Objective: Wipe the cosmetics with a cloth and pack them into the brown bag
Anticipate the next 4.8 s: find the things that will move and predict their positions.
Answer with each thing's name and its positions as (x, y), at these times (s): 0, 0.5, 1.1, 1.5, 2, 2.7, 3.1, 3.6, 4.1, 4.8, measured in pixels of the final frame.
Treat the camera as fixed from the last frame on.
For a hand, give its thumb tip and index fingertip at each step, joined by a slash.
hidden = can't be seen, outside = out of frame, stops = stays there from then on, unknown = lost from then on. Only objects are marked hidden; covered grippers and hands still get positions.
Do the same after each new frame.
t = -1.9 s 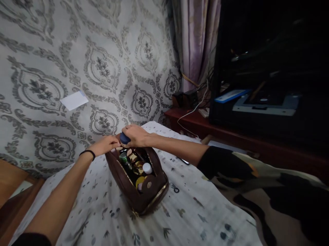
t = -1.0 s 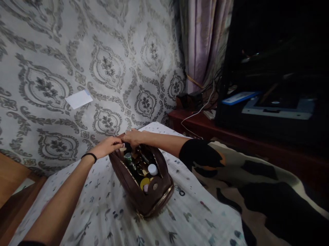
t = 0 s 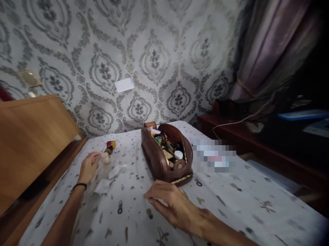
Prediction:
red jar with gold lid: (111, 145) (111, 145) (111, 146) (111, 146) (131, 174) (136, 185) (134, 186) (138, 197) (132, 193) (134, 191)
white cloth: (108, 181) (108, 181) (108, 181) (108, 181) (108, 181) (112, 174) (108, 179) (136, 185) (122, 195) (132, 177)
left hand: (100, 156)/(101, 155) (94, 157)/(94, 152) (116, 146)/(114, 143) (113, 147)/(109, 145) (137, 173)/(132, 173) (112, 178)/(113, 171) (106, 182)/(108, 183) (135, 189)/(137, 192) (123, 179)/(123, 174) (133, 192)/(135, 182)
right hand: (150, 200)/(143, 204) (124, 188)/(124, 191) (125, 191)/(126, 198) (125, 192)/(126, 198) (129, 192)/(132, 171) (131, 195)/(134, 179) (130, 195)/(133, 180) (125, 202)/(125, 197) (125, 206)/(126, 187) (132, 197)/(129, 187)

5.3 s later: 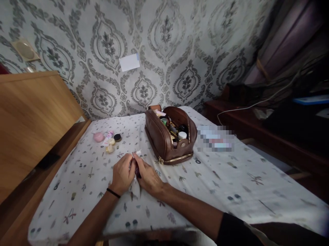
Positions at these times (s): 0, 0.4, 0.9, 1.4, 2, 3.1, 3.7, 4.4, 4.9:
red jar with gold lid: (137, 169) (134, 171) (136, 162) (133, 162) (134, 160) (135, 159) (138, 153) (137, 157) (135, 162)
white cloth: (136, 179) (126, 180) (132, 183) (130, 179) (134, 178) (133, 176) (128, 180) (126, 166) (131, 165)
left hand: (133, 160)/(133, 166) (126, 153)/(125, 161) (127, 155)/(129, 158) (126, 157)/(126, 153) (137, 165)/(133, 151) (139, 165)/(132, 152) (136, 160)/(134, 165) (129, 157)/(124, 147) (136, 165)/(133, 153)
right hand: (139, 174)/(132, 153) (131, 180)/(130, 154) (131, 170)/(132, 157) (133, 167)/(132, 157) (137, 159)/(135, 153) (139, 156)/(136, 155) (141, 154)/(142, 151) (141, 154)/(141, 156) (136, 159)/(137, 163)

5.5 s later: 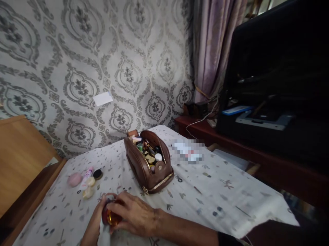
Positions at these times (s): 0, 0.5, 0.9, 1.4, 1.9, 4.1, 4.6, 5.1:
red jar with gold lid: (112, 213) (130, 176) (149, 138) (144, 140) (141, 143) (144, 147) stops
white cloth: (113, 214) (114, 219) (115, 223) (117, 222) (119, 223) hidden outside (102, 205)
right hand: (111, 233)/(105, 208) (132, 189)/(127, 166) (151, 144)/(149, 136) (146, 147)/(145, 141) (144, 147)/(138, 138) outside unknown

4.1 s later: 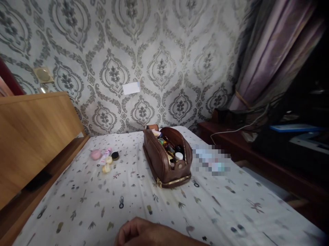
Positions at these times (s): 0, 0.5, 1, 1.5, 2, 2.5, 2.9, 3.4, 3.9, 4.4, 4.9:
white cloth: hidden (151, 227) (123, 182) (104, 163) (94, 152) (126, 178) (118, 184) (126, 190) (126, 196) (120, 196) (124, 198)
round pink jar: (96, 154) (96, 154) (96, 154) (96, 154) (98, 154) (134, 179) (133, 179) (133, 187) (135, 181) (129, 184) (132, 178)

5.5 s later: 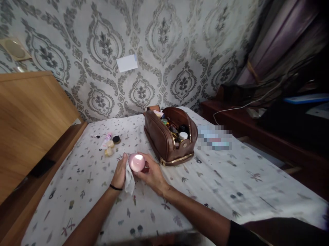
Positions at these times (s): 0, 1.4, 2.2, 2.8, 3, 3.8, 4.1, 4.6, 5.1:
white cloth: (129, 179) (126, 175) (135, 165) (125, 164) (128, 166) (129, 169) (132, 171) (134, 173) (134, 174)
round pink jar: (137, 162) (135, 169) (134, 167) (133, 166) (135, 163) (176, 118) (175, 118) (173, 122) (172, 128)
left hand: (127, 153)/(131, 164) (132, 158)/(134, 155) (140, 169)/(134, 151) (127, 156)/(132, 155) (127, 158)/(131, 153) (127, 168)/(128, 162) (129, 162)/(129, 157) (132, 165)/(132, 158) (133, 164)/(134, 162)
right hand: (134, 171)/(135, 155) (127, 184)/(130, 164) (141, 159)/(138, 161) (137, 165)/(135, 162) (136, 167)/(138, 161) (171, 127)/(178, 115) (173, 124)/(178, 115) (175, 127)/(176, 119) (174, 129)/(173, 127)

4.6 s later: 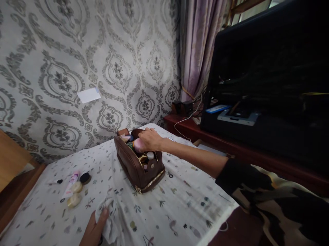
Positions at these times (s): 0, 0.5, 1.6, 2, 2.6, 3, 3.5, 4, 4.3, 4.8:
white cloth: (108, 219) (109, 220) (112, 219) (94, 204) (79, 199) (73, 198) (92, 207) (90, 207) (105, 212) (95, 220)
round pink jar: (138, 144) (140, 150) stops
small cream jar: (74, 200) (74, 200) (74, 200) (74, 200) (76, 197) (78, 194) (102, 207) (103, 204) (103, 208) (104, 215)
left hand: (104, 207)/(105, 197) (106, 206)/(108, 201) (110, 205)/(115, 213) (91, 196)/(97, 200) (78, 202)/(75, 191) (81, 198)/(79, 192) (97, 201)/(99, 202) (94, 203)/(98, 199) (109, 215)/(111, 191) (99, 199)/(99, 213)
right hand: (141, 149)/(141, 141) (141, 150)/(141, 149) unknown

